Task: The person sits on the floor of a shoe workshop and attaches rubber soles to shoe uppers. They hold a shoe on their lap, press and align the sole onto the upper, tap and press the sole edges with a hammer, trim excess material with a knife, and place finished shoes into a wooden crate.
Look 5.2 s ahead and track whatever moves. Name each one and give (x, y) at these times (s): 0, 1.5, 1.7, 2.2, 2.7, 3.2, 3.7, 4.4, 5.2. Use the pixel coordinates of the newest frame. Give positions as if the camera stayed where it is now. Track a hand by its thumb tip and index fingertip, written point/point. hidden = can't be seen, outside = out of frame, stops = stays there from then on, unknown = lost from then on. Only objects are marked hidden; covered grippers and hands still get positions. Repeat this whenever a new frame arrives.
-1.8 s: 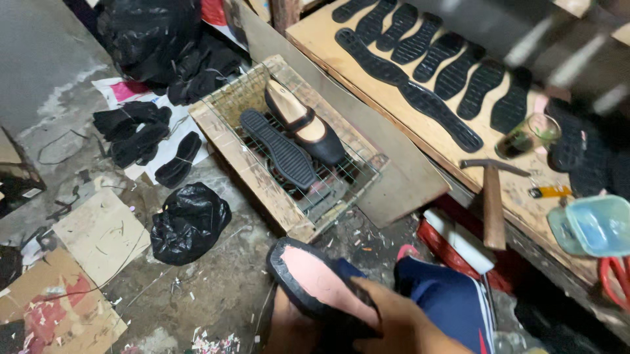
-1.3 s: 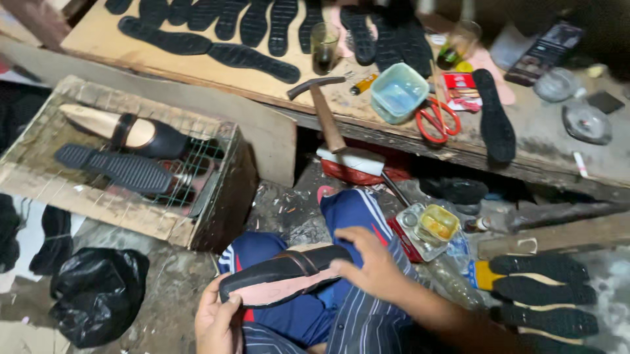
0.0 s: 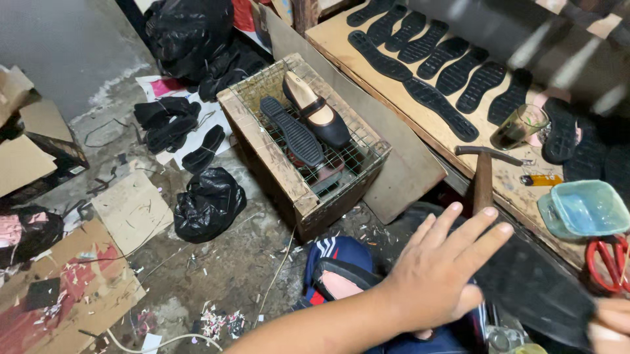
black ribbed rubber sole: hidden (246, 167) (253, 190) (252, 202) (242, 238) (229, 233) (263, 183) hidden hidden
black ribbed rubber sole: (291, 131) (286, 117) (291, 129) (287, 128) (292, 132) stops
left hand: (486, 292)/(496, 232) (241, 207)/(236, 195) (256, 234)/(260, 214) (260, 233)/(267, 208) (242, 242)/(249, 219) (219, 225)/(241, 220) (274, 188)/(267, 178) (298, 162)/(287, 149) (294, 180)/(275, 164)

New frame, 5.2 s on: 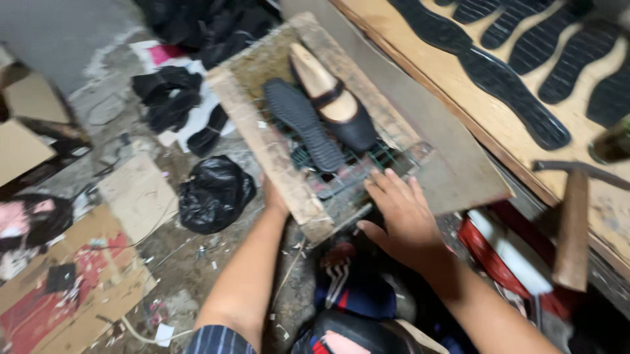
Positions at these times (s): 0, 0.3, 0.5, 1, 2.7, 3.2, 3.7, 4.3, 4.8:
black strap shoe on a last with pink underside: (362, 336) (362, 336) (362, 336) (362, 336) hidden hidden (349, 268) (382, 309) (379, 299)
black ribbed rubber sole: hidden (272, 213) (249, 207) (258, 179) (211, 241) hidden hidden (445, 299) (485, 243)
left hand: (306, 172)/(284, 153) (253, 188)/(249, 187) (242, 197)/(247, 191) (275, 161)/(281, 154) (238, 248)/(245, 252) unknown
right hand: (365, 227)/(372, 185) (352, 224)/(359, 186) (349, 248)/(353, 229) (356, 298)/(353, 272) (334, 242)/(334, 222) (273, 250)/(270, 221) (388, 317)/(377, 249) outside/(409, 286) (475, 283)/(442, 236)

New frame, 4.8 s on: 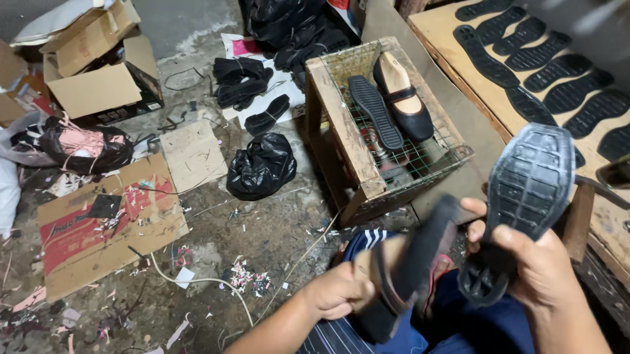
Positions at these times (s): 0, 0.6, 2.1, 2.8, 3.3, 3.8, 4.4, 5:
black strap shoe on a last with pink underside: (406, 270) (303, 180) (316, 178) (375, 239) (292, 227) (295, 165) (325, 159) (324, 159)
black ribbed rubber sole: (517, 211) (479, 283) (464, 269) (538, 292) (476, 297) (473, 322) (462, 314) (462, 315)
left hand: (368, 289)/(393, 269) (299, 197)/(292, 172) (320, 185)/(313, 173) (310, 225)/(353, 192) (289, 201)/(275, 188) (258, 170)/(263, 172) (322, 146)/(335, 149) (322, 148)/(334, 151)
right hand: (506, 235)/(480, 210) (503, 279)/(468, 263) (452, 291)/(430, 253) (489, 291)/(463, 250) (455, 313)/(447, 275) (476, 312)/(462, 294) (451, 312)/(441, 296) (451, 313)/(441, 299)

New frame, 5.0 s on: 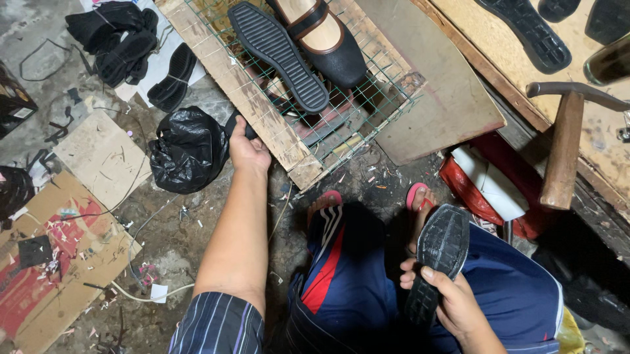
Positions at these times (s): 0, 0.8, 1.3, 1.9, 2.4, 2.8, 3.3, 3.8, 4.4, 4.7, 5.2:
black strap shoe on a last with pink underside: (244, 126) (214, 153) (265, 268) (296, 321) (328, 305) (319, 328) (325, 322) (325, 323) (307, 305) (298, 297) (302, 250)
black ribbed rubber sole: (437, 265) (433, 265) (406, 234) (403, 328) (383, 308) (347, 314) (340, 308) (337, 308) (318, 316) (296, 304) (311, 235)
left hand: (236, 113)/(255, 109) (168, 173)/(184, 165) (188, 244)/(210, 217) (280, 307)/(271, 239) (310, 295)/(329, 232) (323, 352)/(330, 253) (337, 322)/(331, 248) (337, 320)/(333, 252) (295, 316)/(298, 258) (239, 274)/(251, 226) (233, 184)/(239, 181)
right hand: (426, 269)/(414, 250) (419, 266)/(406, 243) (381, 268)/(369, 215) outside/(374, 305) (406, 313)/(400, 288) (371, 295)/(368, 273) (366, 293)/(362, 270) (365, 293)/(361, 270) (345, 313)/(342, 284) (330, 329)/(329, 305) (388, 250)/(374, 234)

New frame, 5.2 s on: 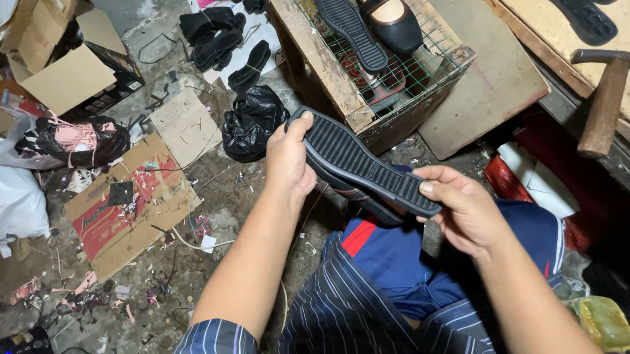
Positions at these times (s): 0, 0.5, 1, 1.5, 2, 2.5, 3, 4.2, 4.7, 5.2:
black strap shoe on a last with pink underside: (352, 179) (360, 184) (399, 187) (442, 219) (451, 221) (455, 224) (460, 242) (448, 257) stops
black ribbed rubber sole: (362, 167) (367, 179) (400, 200) (438, 231) (446, 234) (450, 238) (459, 266) (454, 284) (452, 290) (451, 288)
left hand: (307, 116)/(311, 116) (309, 122)/(304, 106) (338, 167)/(322, 138) (381, 205)/(372, 179) (404, 222)/(400, 180) (425, 237)/(415, 199) (515, 210)/(509, 235) (461, 187)/(476, 207) (470, 288)/(480, 218) (465, 278)/(465, 220)
right hand: (428, 186)/(416, 175) (432, 209)/(422, 193) (467, 253)/(477, 209) (512, 272)/(518, 266) (508, 264)/(512, 263) (508, 267)/(511, 265) (527, 280)/(533, 263) (484, 275)/(493, 247) (470, 292)/(484, 262) (464, 286)/(477, 255)

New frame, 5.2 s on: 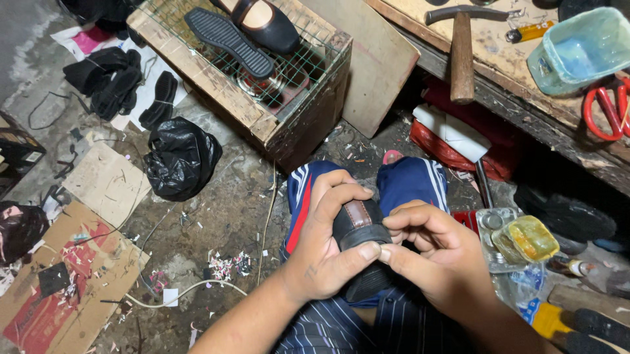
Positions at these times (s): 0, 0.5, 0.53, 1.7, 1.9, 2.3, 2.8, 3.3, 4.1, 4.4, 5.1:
black strap shoe on a last with pink underside: (361, 239) (354, 223) (354, 224) (361, 210) (362, 210) (364, 209) (366, 213) (362, 214) (364, 213) (365, 216) (372, 202)
black ribbed rubber sole: (368, 264) (358, 238) (358, 238) (361, 225) (362, 223) (362, 224) (366, 227) (365, 226) (366, 227) (368, 228) (373, 217)
left hand: (373, 252)/(360, 196) (325, 247)/(318, 206) (324, 248)/(319, 208) (316, 228)/(312, 198) (313, 225)/(311, 196) (312, 225)/(311, 196) (312, 227)/(311, 199) (325, 227)/(318, 200) (327, 224)/(315, 198) (335, 236)/(318, 205) (334, 219)/(338, 191)
right hand: (383, 257)/(386, 224) (337, 247)/(332, 217) (337, 249)/(332, 219) (376, 228)/(379, 191) (377, 225)/(381, 199) (371, 216)/(380, 208) (358, 228)/(358, 204) (344, 231)/(350, 213) (352, 223)/(357, 209) (352, 225)/(360, 206) (399, 216)/(408, 187)

